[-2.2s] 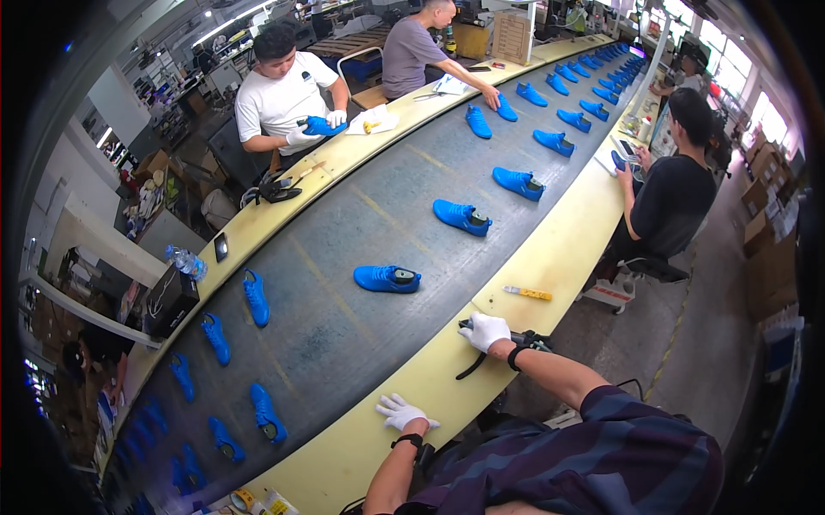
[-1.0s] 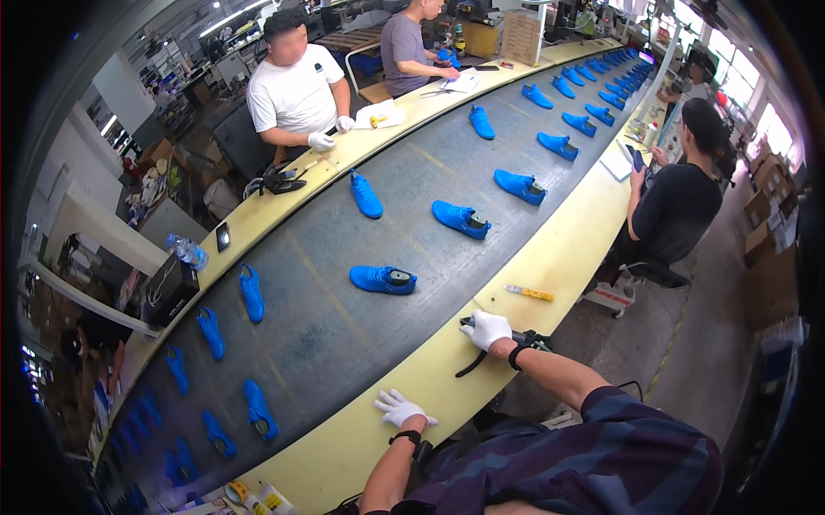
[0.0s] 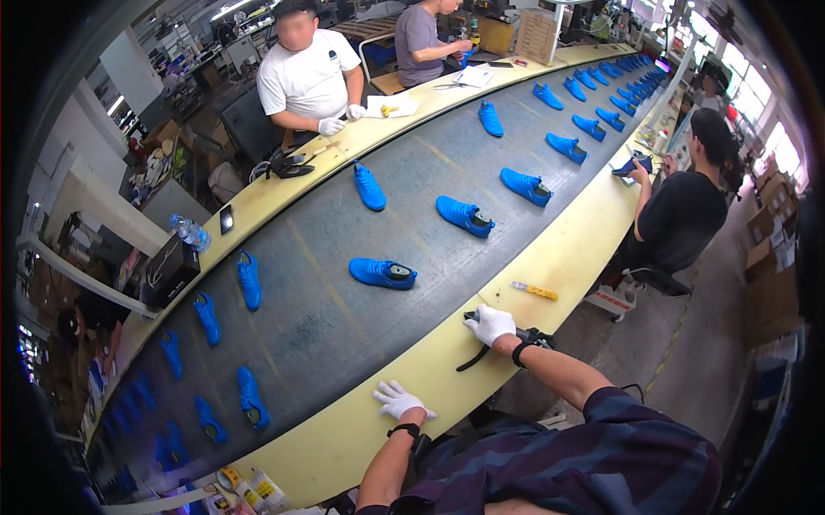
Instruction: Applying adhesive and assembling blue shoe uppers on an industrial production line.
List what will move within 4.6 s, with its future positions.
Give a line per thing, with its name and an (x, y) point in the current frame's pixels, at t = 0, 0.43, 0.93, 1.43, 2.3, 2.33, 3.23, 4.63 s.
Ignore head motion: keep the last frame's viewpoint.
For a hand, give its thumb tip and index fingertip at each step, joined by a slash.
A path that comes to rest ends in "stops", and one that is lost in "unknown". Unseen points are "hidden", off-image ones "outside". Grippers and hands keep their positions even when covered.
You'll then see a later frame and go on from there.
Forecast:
blue sneaker: (382, 273) (382, 273) (382, 273) (382, 273) (382, 273) (382, 273) (379, 314) (427, 356)
right hand: (467, 321)/(480, 316) (467, 321)/(480, 317) (466, 321)/(480, 317) (467, 323)/(480, 318) (434, 307)/(436, 287) (427, 304)/(429, 284) (380, 319)/(388, 317) (426, 382)/(426, 377)

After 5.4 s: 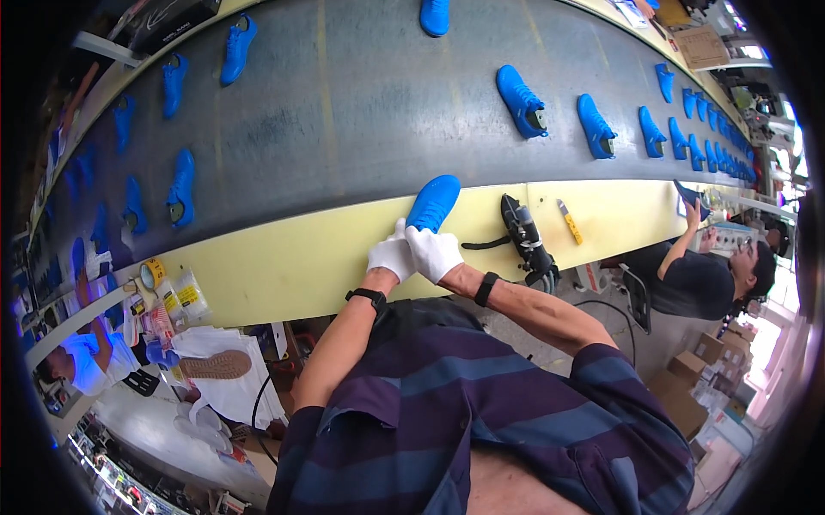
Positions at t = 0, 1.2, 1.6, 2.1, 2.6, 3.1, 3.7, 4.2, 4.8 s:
blue sneaker: (431, 212) (416, 231) (427, 239) (446, 231) (452, 232) (443, 236) (410, 211) (455, 229) (450, 230)
black handheld iron with hose: (526, 237) (526, 237) (524, 239) (509, 255) (521, 254) (517, 249) (487, 257) (514, 287) (487, 269)
left hand: (414, 249)/(397, 219) (401, 213)/(420, 232) (409, 217)/(434, 234) (435, 210)/(455, 219) (436, 209)/(459, 224) (428, 213)/(449, 234) (415, 220)/(395, 229) (466, 243)/(444, 249) (456, 194)/(428, 193)
right hand: (415, 244)/(414, 232) (421, 254)/(419, 262) (511, 214)/(525, 203) (495, 269)/(512, 262) (503, 264)/(524, 264) (500, 257)/(519, 257) (473, 266)/(489, 260) (505, 292)/(516, 286) (478, 269)/(488, 274)

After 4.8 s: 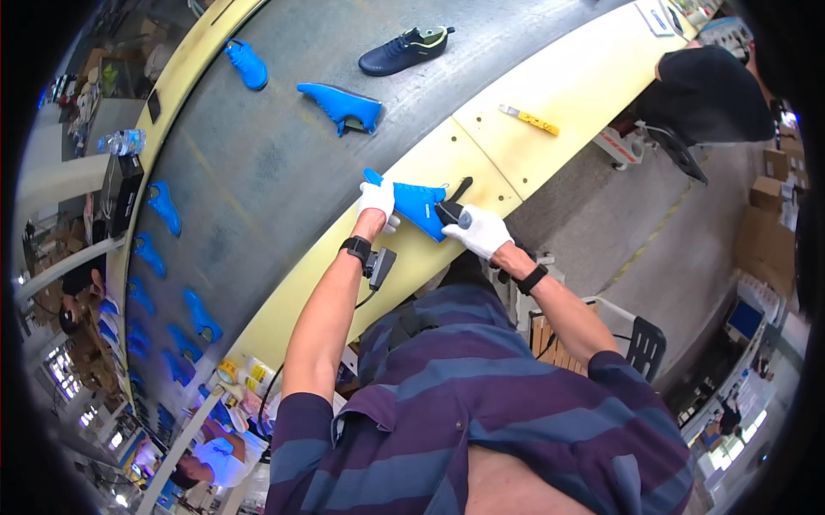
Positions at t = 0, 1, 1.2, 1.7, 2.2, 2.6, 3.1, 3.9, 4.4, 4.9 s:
blue sneaker: (412, 205) (413, 207) (416, 203) (415, 202) (381, 217) (357, 221) (313, 244) (237, 247) stops
blue sneaker: (342, 107) (342, 107) (342, 107) (342, 107) (342, 107) (342, 107) (342, 107) (342, 107) (261, 148) (317, 225)
black handheld iron with hose: (464, 221) (483, 190) (495, 160) stops
left hand: (389, 174)/(371, 187) (387, 180)/(382, 199) (415, 188)/(413, 210) (415, 191)/(424, 203) (367, 194)/(401, 198) (336, 214)/(387, 207) (305, 248)/(344, 231) (251, 278)/(267, 250) (303, 286)/(327, 268) (383, 246)/(350, 224)
right hand: (444, 232)/(463, 228) (457, 195)/(475, 193) (463, 148)/(482, 142) (457, 203)/(450, 203) (419, 222)/(422, 210) (410, 203)/(408, 197) (414, 225)/(415, 227) (340, 165)/(328, 128) (330, 150)/(328, 116) (380, 244)/(380, 228)

